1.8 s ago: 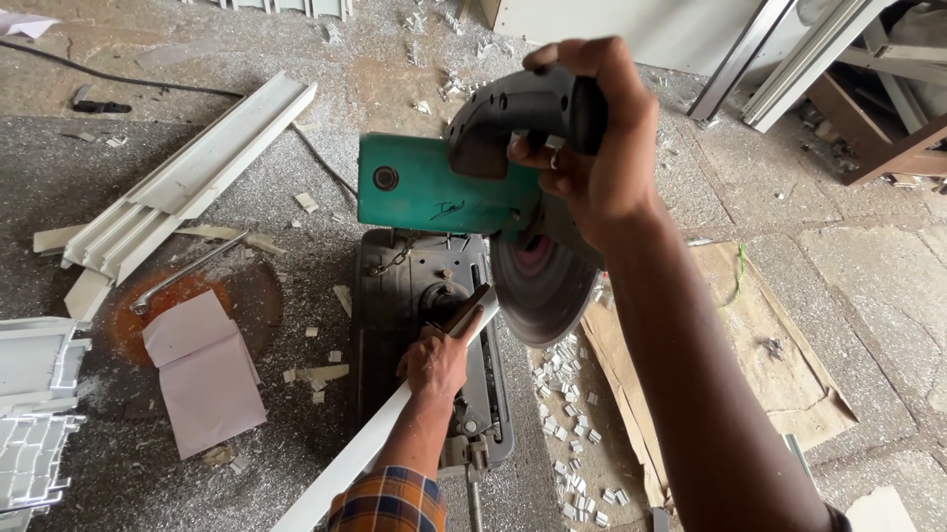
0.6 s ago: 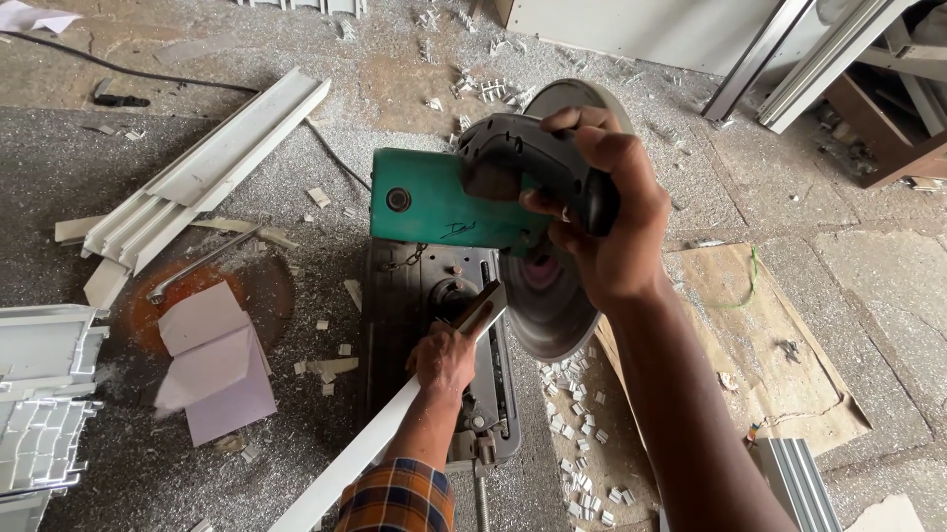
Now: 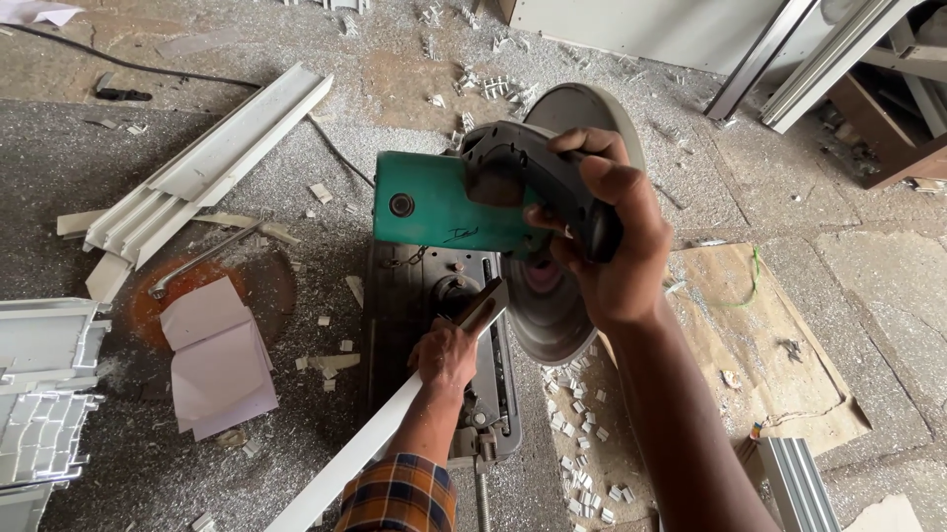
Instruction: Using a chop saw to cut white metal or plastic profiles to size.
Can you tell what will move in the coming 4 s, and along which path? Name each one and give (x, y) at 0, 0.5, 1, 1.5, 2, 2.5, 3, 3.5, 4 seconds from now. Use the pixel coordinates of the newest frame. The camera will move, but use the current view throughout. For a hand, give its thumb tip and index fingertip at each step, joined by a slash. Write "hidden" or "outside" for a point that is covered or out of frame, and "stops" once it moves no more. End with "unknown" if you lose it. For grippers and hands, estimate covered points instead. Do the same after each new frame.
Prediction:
green chop saw with black handle: (511, 211) (508, 217) (508, 231) (509, 238) (505, 244) (502, 252) (498, 268) (496, 277) (490, 293)
white ribbed profile: (370, 433) (367, 436) (368, 438) (367, 439) (364, 444) (361, 450) stops
right hand: (602, 168)/(559, 148) (600, 194)/(560, 165) (588, 261)/(559, 218) (581, 292)/(555, 240) (583, 322)/(553, 262) (570, 346)/(547, 281) (557, 405)/(540, 332) (549, 438)/(539, 367) (530, 474)/(526, 413)

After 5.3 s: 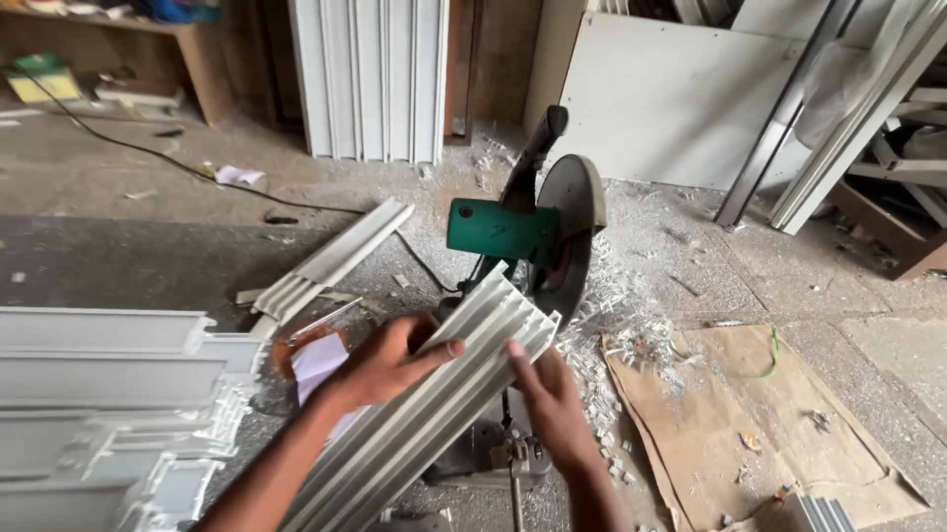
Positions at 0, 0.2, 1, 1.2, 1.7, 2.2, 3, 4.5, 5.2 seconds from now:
white ribbed profile: (414, 414) (393, 440) outside outside hidden hidden hidden hidden hidden
white ribbed profile: (823, 516) (823, 516) (823, 516) (823, 516) (823, 516) (823, 516) (823, 516) (823, 516) outside
left hand: (462, 354)/(443, 355) (459, 394)/(451, 343) outside unknown
right hand: (527, 350)/(537, 338) (502, 360)/(499, 341) outside outside outside outside outside (696, 425)/(693, 317) outside

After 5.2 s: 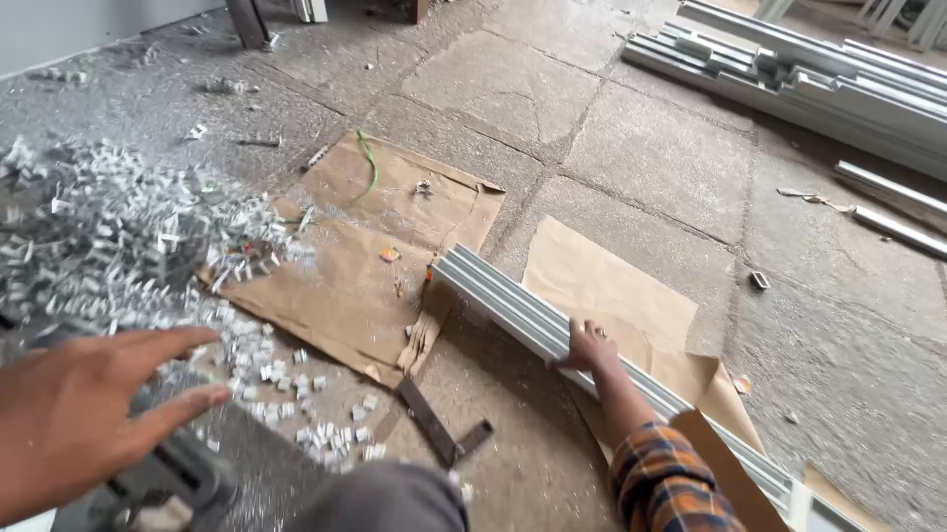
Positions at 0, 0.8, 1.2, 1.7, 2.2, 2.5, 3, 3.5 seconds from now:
white ribbed profile: (599, 365) (414, 169) (411, 237) (372, 279) (365, 266) (376, 251) (415, 230) (407, 199)
left hand: (216, 393)/(200, 341) (313, 287)/(254, 172) (353, 304)/(316, 228) (367, 289)/(279, 250) (371, 277)/(278, 250) (383, 246)/(284, 228) (406, 249)/(315, 230) (523, 280)/(355, 201)
right hand: (545, 366)/(568, 317) (504, 317)/(504, 250) (376, 293)/(377, 240) (410, 273)/(444, 209) (373, 250)/(438, 216) (373, 223)/(440, 184) (405, 236)/(457, 149) (387, 324)/(405, 227)

